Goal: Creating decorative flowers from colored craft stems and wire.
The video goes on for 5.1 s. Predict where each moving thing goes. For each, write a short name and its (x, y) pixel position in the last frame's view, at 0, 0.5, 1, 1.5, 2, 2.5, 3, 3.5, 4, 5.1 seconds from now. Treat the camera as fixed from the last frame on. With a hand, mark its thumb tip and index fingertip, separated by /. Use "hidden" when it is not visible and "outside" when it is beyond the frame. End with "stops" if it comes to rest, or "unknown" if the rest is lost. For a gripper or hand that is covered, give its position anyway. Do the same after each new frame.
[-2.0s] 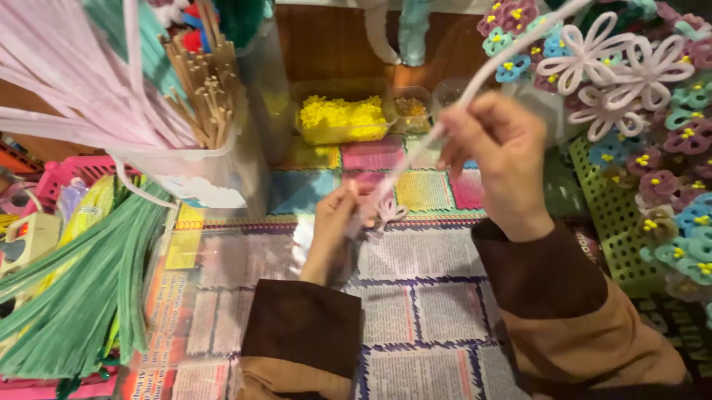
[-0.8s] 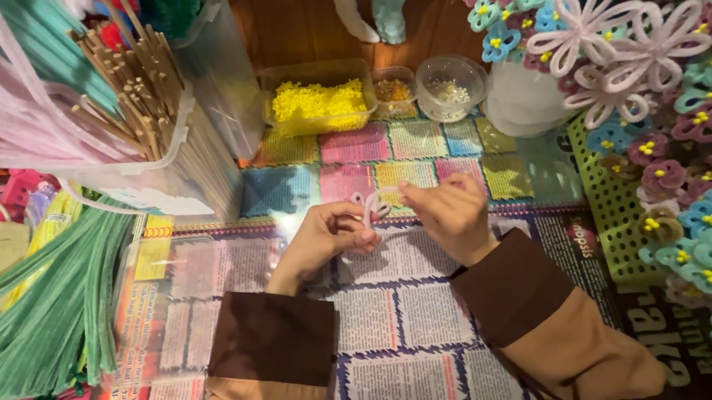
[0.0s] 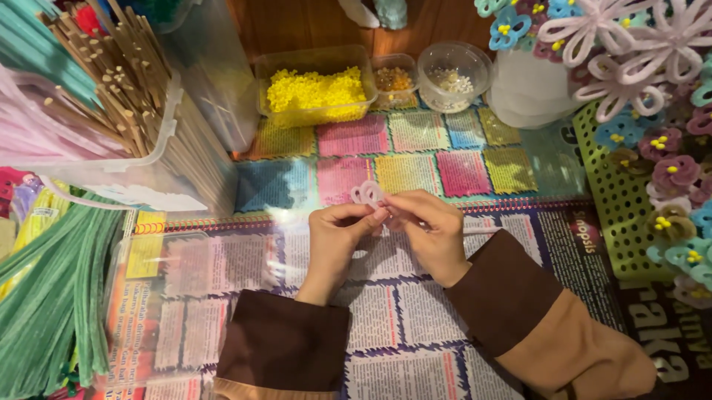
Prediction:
pale pink pipe cleaner: (377, 200) (374, 204) (348, 211) (367, 261) (399, 218) (398, 235) (400, 221) (406, 230) (404, 232) (377, 208)
left hand: (380, 214)/(379, 214) (379, 215)/(379, 215) (324, 187)/(329, 194) (373, 251)/(377, 247) (395, 231)/(392, 226) (389, 240)/(394, 237) (394, 236)/(394, 226) (405, 236)/(400, 232) (401, 233)/(402, 236) (370, 210)/(369, 205)
right hand: (396, 212)/(389, 196) (397, 219)/(388, 208) (390, 227)/(373, 201) (402, 232)/(385, 221) (397, 223)/(402, 225) (420, 220)/(406, 212) (400, 218)/(409, 221) (403, 209)/(401, 211) (422, 203)/(404, 189) (396, 222)/(392, 207)

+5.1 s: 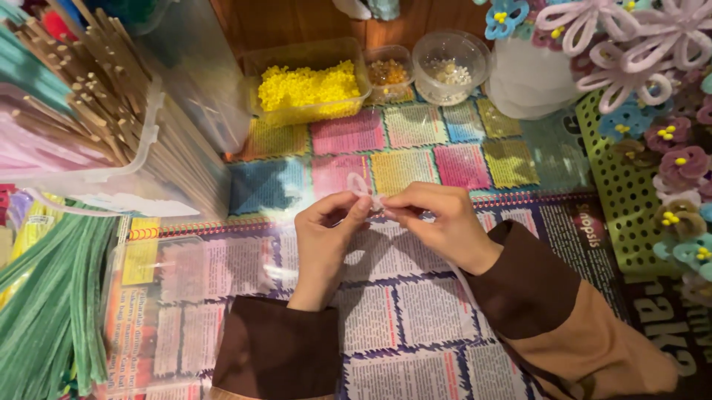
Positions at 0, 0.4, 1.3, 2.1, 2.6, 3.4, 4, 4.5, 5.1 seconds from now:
pale pink pipe cleaner: (372, 200) (377, 198) (371, 196) (370, 195) (387, 212) (399, 235) (403, 226) stops
left hand: (364, 203)/(364, 197) (369, 204)/(377, 209) (367, 212)/(364, 197) (361, 209)/(359, 193) (373, 211)/(383, 207) (386, 223)/(398, 226) (388, 220)/(398, 225) (399, 228)/(407, 221) (393, 224)/(403, 221)
right hand: (391, 214)/(387, 198) (400, 196)/(401, 184) (402, 194)/(398, 183) (400, 204)/(393, 193) (399, 196)/(389, 172) (414, 204)/(404, 205) (404, 206)/(395, 206) (414, 196)/(405, 194) (412, 197)/(404, 189)

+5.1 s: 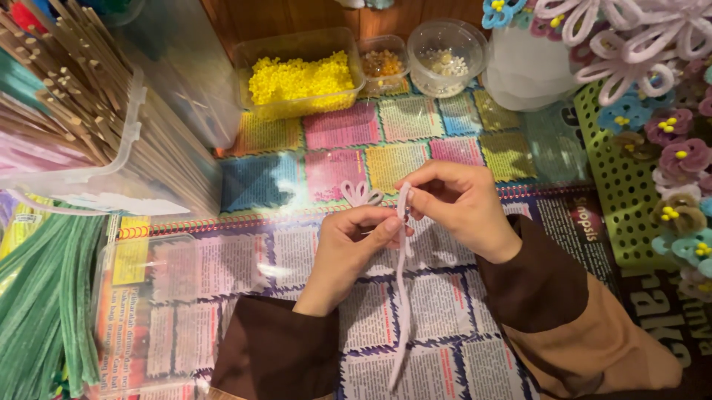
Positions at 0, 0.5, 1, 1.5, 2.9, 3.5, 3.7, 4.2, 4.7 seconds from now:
pale pink pipe cleaner: (403, 222) (401, 223) (402, 219) (398, 225) (403, 216) (414, 238) (411, 226) (405, 211) (409, 225)
left hand: (392, 222)/(402, 219) (396, 224)/(403, 226) (398, 228)/(403, 230) (390, 229)/(397, 234) (402, 224)/(400, 221) (408, 248)/(405, 243) (407, 238)/(401, 234) (403, 224)/(397, 220) (408, 228)/(405, 219)
right hand: (411, 195)/(403, 187) (410, 198)/(406, 186) (415, 197)/(411, 192) (434, 200)/(404, 186) (422, 200)/(411, 195) (429, 225)/(418, 219) (422, 224)/(418, 215) (419, 197)/(412, 203) (408, 199)/(404, 201)

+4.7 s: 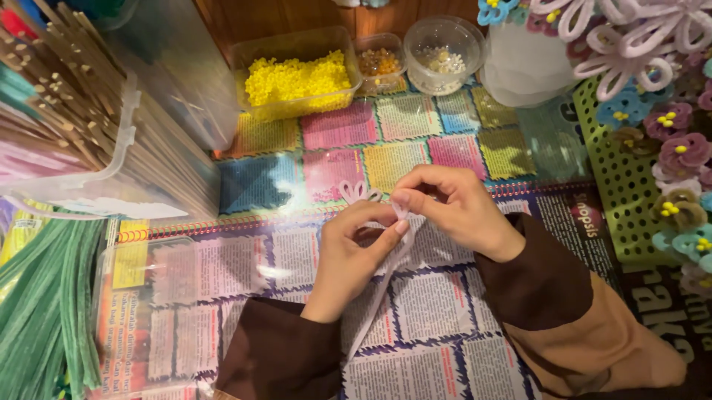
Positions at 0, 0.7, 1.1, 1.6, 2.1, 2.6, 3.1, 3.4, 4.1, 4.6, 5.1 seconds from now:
pale pink pipe cleaner: (404, 223) (383, 200) (384, 204) (386, 208) (383, 206) (384, 205) (380, 210) (382, 214) (381, 207) (382, 205) (390, 212)
left hand: (403, 226)/(399, 218) (378, 215)/(375, 215) (389, 223)/(388, 222) (393, 221)/(389, 217) (384, 217)/(383, 218) (379, 217)/(387, 218) (378, 224)/(385, 227) (380, 221)/(390, 231) (384, 224)/(385, 228) (382, 222)/(390, 229) (381, 223)/(391, 238)
right hand: (402, 197)/(398, 199) (406, 183)/(404, 172) (399, 185)/(401, 176) (400, 190)/(401, 187) (401, 188)/(399, 186) (401, 188)/(398, 178) (396, 207)/(386, 191) (407, 210)/(380, 192) (390, 202)/(400, 207) (398, 189)/(393, 196) (410, 212)/(399, 200)

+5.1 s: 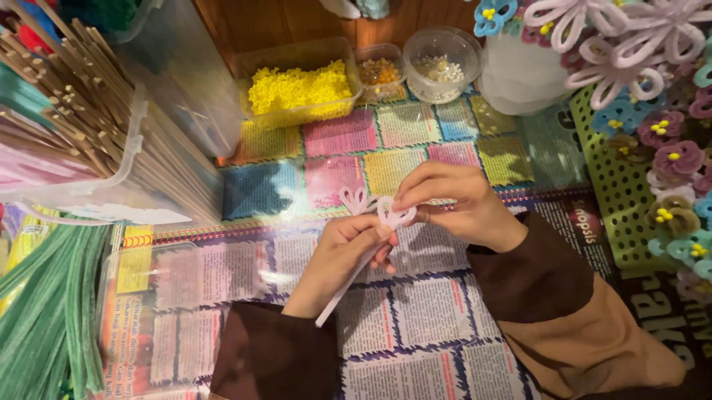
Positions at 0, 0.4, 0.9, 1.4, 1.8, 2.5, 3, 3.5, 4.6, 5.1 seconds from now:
pale pink pipe cleaner: (392, 218) (387, 208) (387, 205) (386, 208) (385, 203) (379, 209) (335, 206) (373, 201) (375, 207) (381, 204)
left hand: (383, 229)/(393, 243) (383, 226)/(392, 223) (391, 228)/(392, 220) (387, 224)/(383, 217) (383, 222)/(380, 216) (386, 221)/(382, 222) (329, 200)/(329, 201) (369, 215)/(366, 219) (380, 222)/(380, 225) (383, 220)/(380, 214)
right hand: (412, 217)/(400, 205) (403, 198)/(400, 202) (396, 195)/(397, 196) (396, 197)/(395, 197) (406, 186)/(398, 190) (391, 201)/(392, 195) (357, 255)/(354, 221) (414, 188)/(408, 181) (411, 203)/(395, 188) (398, 192)/(397, 180)

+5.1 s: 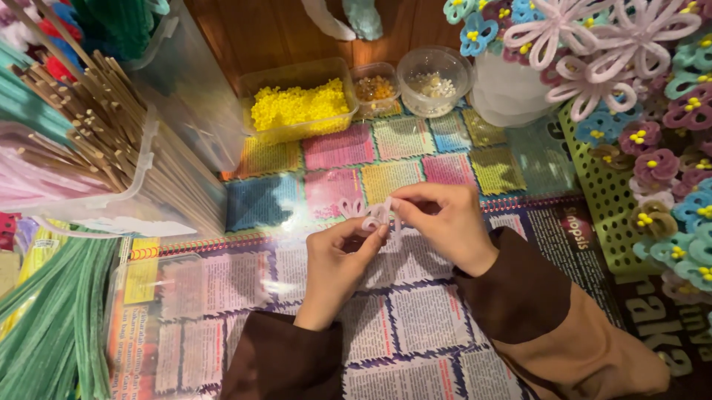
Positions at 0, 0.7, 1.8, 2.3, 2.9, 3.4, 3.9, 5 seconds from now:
pale pink pipe cleaner: (380, 216) (383, 221) (381, 240) (377, 233) (384, 226) (374, 236) (373, 229) (375, 227)
left hand: (382, 231)/(380, 226) (385, 235)/(381, 237) (380, 251)/(385, 256) (380, 248)/(385, 248) (383, 250)/(381, 235) (372, 251)/(378, 255) (377, 245)/(378, 233) (381, 239)/(381, 237)
right hand: (397, 204)/(395, 192) (400, 207)/(395, 204) (411, 242)/(395, 239) (402, 233)/(397, 229) (399, 215)/(390, 223) (402, 235)/(394, 222) (388, 225)/(393, 217) (396, 218)/(388, 210)

